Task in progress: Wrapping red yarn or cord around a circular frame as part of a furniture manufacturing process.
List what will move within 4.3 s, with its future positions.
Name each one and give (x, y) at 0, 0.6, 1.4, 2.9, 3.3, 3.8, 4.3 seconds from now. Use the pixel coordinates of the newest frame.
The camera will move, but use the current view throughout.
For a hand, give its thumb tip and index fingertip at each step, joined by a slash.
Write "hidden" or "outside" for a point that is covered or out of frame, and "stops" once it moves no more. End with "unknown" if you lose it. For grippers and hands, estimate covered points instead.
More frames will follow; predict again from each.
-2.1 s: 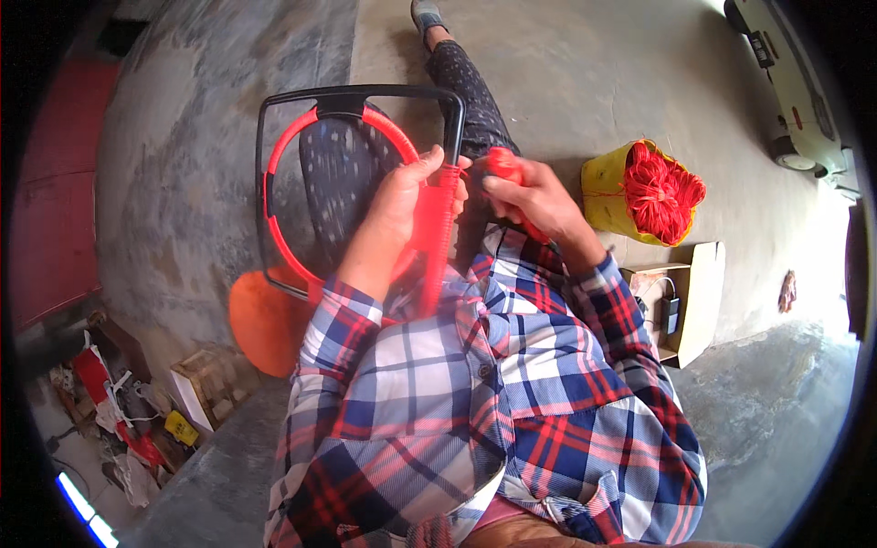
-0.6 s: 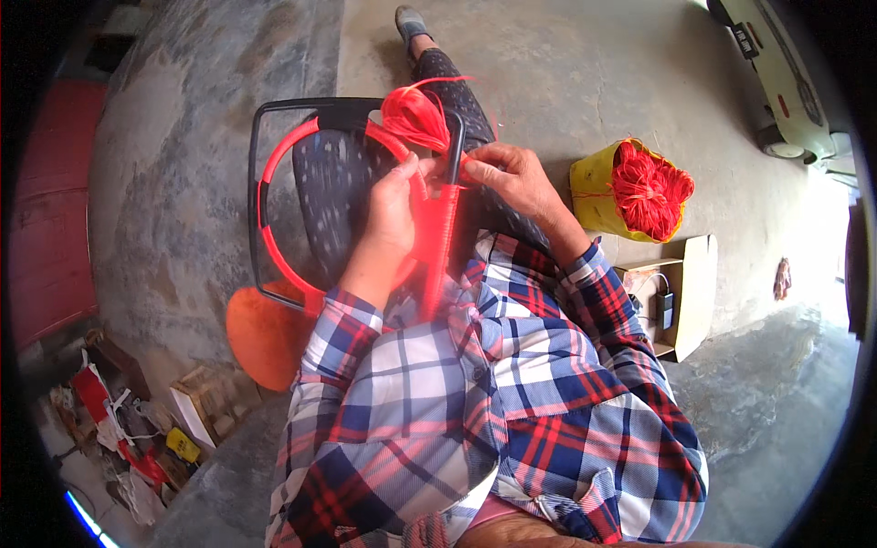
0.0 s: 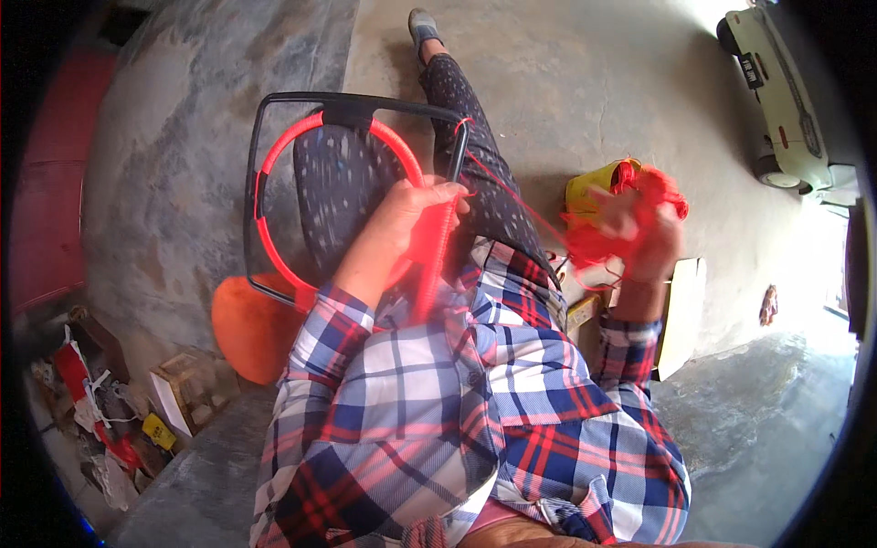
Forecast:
black metal frame with red-wrapped ring: (351, 208) (355, 208) (354, 188) (351, 202) stops
small hank of red cord: (623, 223) (515, 206) (465, 173) (510, 203) (543, 203) (470, 121) (476, 149)
left hand: (454, 184)/(462, 191) (452, 183)/(459, 193) (435, 185)/(434, 184) (437, 170)/(450, 174) (437, 177)/(446, 176) (419, 168)/(424, 139) (440, 171)/(450, 174)
right hand: (662, 213)/(644, 184) (498, 208)/(502, 197) (466, 194)/(468, 149) (490, 197)/(496, 208) (533, 181)/(536, 178) (466, 140)/(469, 102) (530, 168)/(526, 145)

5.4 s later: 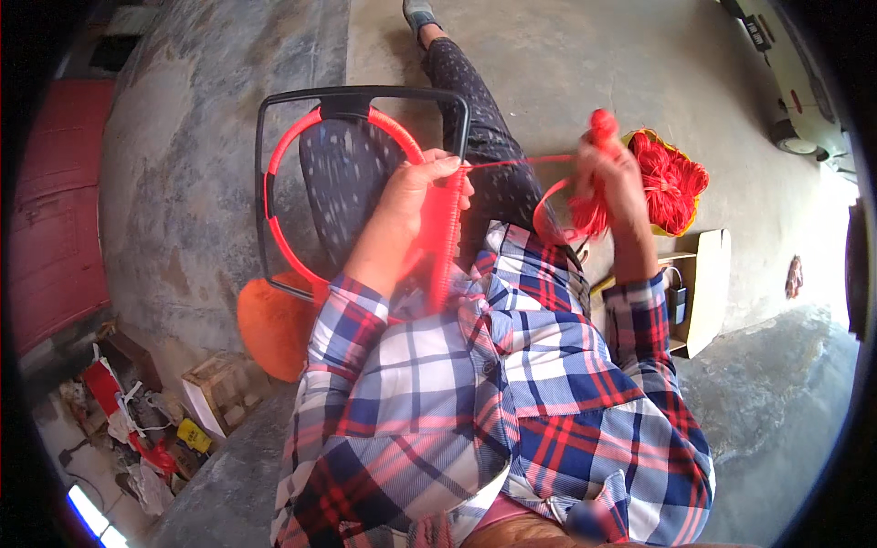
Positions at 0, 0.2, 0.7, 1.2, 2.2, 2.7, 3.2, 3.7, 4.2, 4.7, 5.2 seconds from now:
small hank of red cord: (596, 178) (588, 167) (467, 119) (559, 190) (480, 123) (633, 212) (602, 217) (472, 156) (429, 120) (622, 248) (656, 208)
left hand: (453, 158)/(460, 165) (446, 159)/(450, 166) (467, 172)/(472, 178) (455, 167)/(458, 176) (467, 173)/(472, 178) (435, 158)/(442, 166) (429, 156)/(441, 156) (409, 155)/(412, 120) (409, 134)/(459, 145) (452, 162)/(459, 172) (443, 156)/(451, 160)
right hand: (592, 149)/(587, 149) (589, 169)/(573, 153) (464, 140)/(454, 96) (557, 199)/(545, 153) (468, 128)/(467, 107) (646, 173)/(629, 186) (611, 182)/(600, 190) (442, 119)/(451, 117) (476, 166)/(477, 145) (671, 231)/(640, 209) (662, 188)/(650, 168)

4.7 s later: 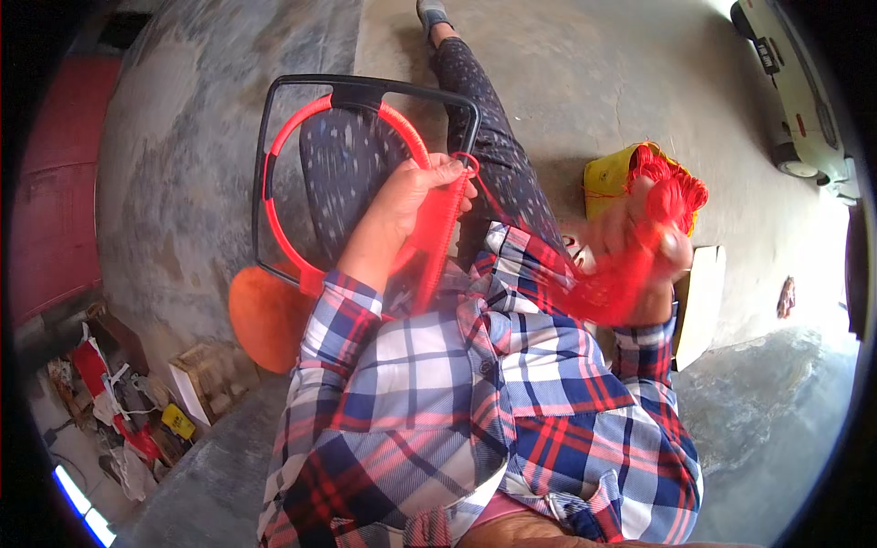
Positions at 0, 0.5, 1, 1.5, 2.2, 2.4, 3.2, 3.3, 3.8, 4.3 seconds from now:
small hank of red cord: (628, 260) (662, 223) (470, 123) (511, 188) (577, 193) (529, 172) (442, 125) (465, 126) (636, 274) (538, 220)
left hand: (460, 160)/(467, 171) (451, 153)/(459, 158) (468, 165)/(473, 174) (457, 156)/(464, 163) (440, 152)/(448, 148) (416, 147)/(411, 117) (407, 147)/(440, 133) (414, 148)/(441, 135) (458, 166)/(463, 154) (450, 150)/(469, 164)
right hand: (677, 247)/(648, 222) (669, 204)/(658, 183) (483, 138)/(475, 87) (536, 180)/(536, 166) (594, 165)/(572, 158) (510, 130)/(492, 118) (491, 154)/(492, 136) (520, 147)/(516, 133) (687, 238)/(638, 237) (549, 219)/(539, 191)

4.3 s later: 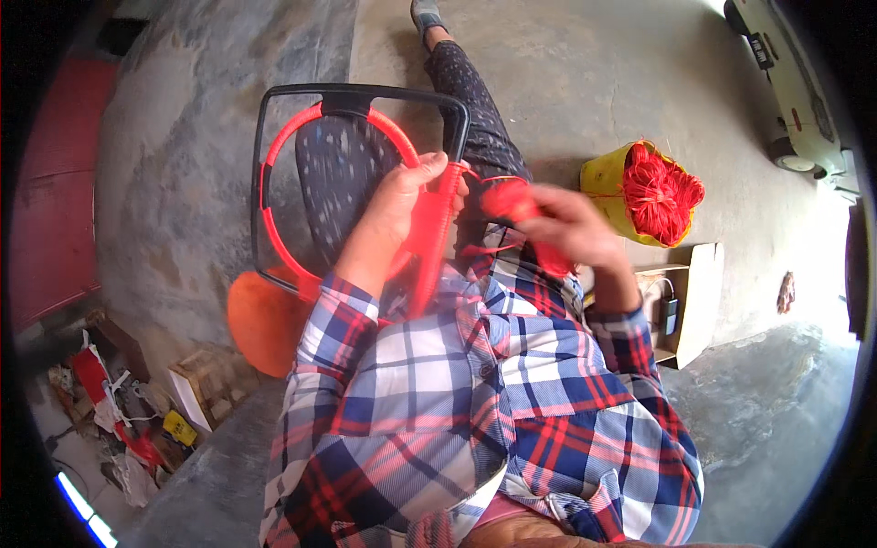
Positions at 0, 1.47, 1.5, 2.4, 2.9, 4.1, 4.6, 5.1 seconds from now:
small hank of red cord: (528, 219) (631, 271) (628, 268) (421, 122) (697, 220) (506, 227) (460, 137) (481, 219)
left hand: (438, 155)/(458, 167) (420, 149)/(433, 148) (420, 150)/(433, 149) (406, 142)/(443, 130) (442, 154)/(456, 160) (446, 159)/(450, 167) (459, 163)/(464, 170) (431, 151)/(438, 158)
right hand: (538, 217)/(527, 191) (632, 239)/(630, 248) (634, 228)/(630, 236) (475, 155)/(481, 134) (722, 182)/(700, 168) (502, 218)/(483, 186) (452, 138)/(441, 106) (503, 231)/(505, 214)

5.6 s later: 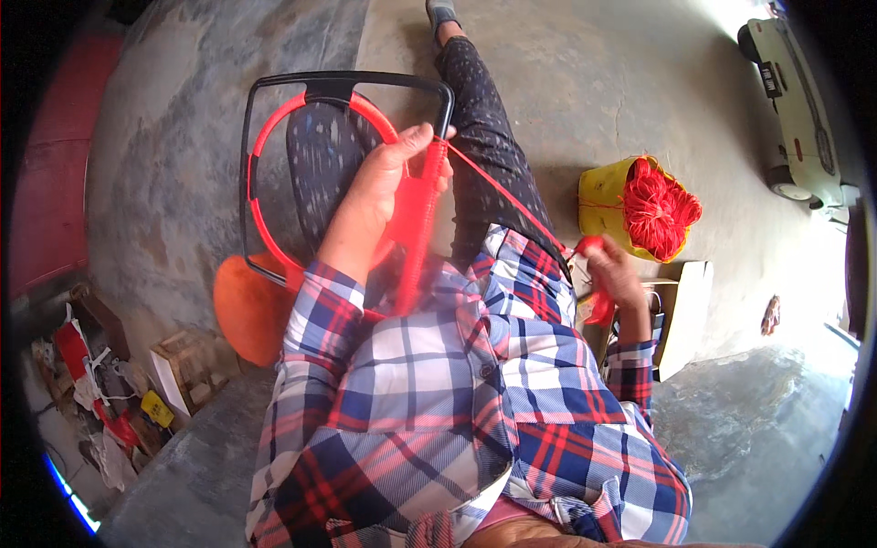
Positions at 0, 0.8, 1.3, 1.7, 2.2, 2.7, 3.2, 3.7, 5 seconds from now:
black metal frame with red-wrapped ring: (343, 189) (359, 182) (366, 177) (362, 184) (362, 184) (340, 190) (364, 183) stops
small hank of red cord: (598, 285) (483, 120) (449, 115) (442, 115) (609, 201) (698, 310) (503, 154) (497, 101) (508, 155)
left hand: (432, 137)/(439, 146) (433, 142)/(439, 114) (426, 135)/(465, 133) (428, 135)/(462, 129) (462, 160)/(470, 165) (443, 140)/(451, 150) (466, 157)/(469, 167) (472, 161)/(478, 170) (430, 144)/(416, 107)
right hand: (597, 242)/(591, 248) (465, 133)/(451, 103) (588, 547)/outside (503, 155)/(515, 128) (667, 170)/(633, 151) (736, 269)/(720, 282) (495, 180)/(485, 122) (498, 101)/(494, 85) (488, 113)/(485, 109)

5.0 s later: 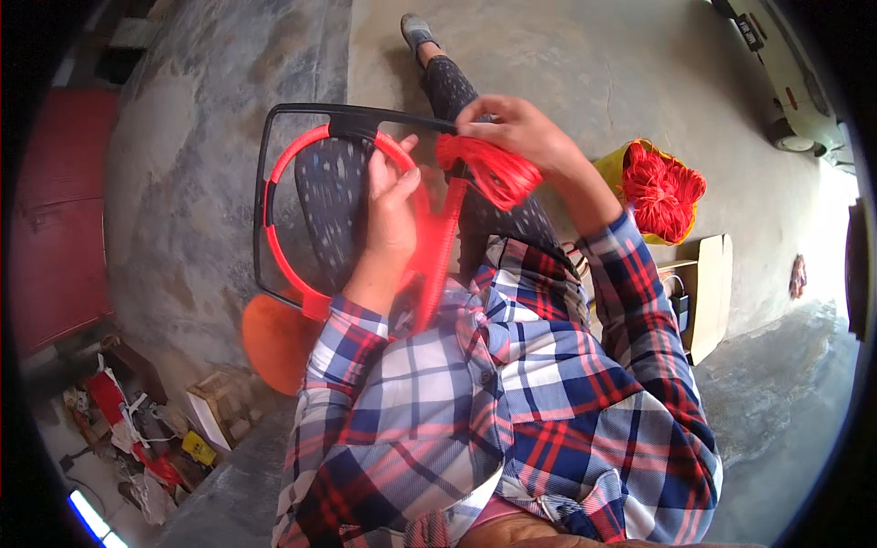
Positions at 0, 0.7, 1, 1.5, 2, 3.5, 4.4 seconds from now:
small hank of red cord: (489, 167) (441, 148) (560, 206) (716, 279) (501, 207) (614, 258) (503, 228)
left hand: (414, 171)/(397, 137) (399, 166)/(428, 154) (440, 177)/(454, 171) (440, 173)/(447, 170) (435, 170)/(456, 179) (414, 172)/(433, 172) (434, 178)/(446, 192)
right hand: (461, 131)/(461, 127) (495, 165)/(496, 157) (601, 178)/(570, 160) (757, 250)/(729, 215) (483, 194)/(470, 168) (605, 240)/(613, 242) (485, 224)/(477, 218)

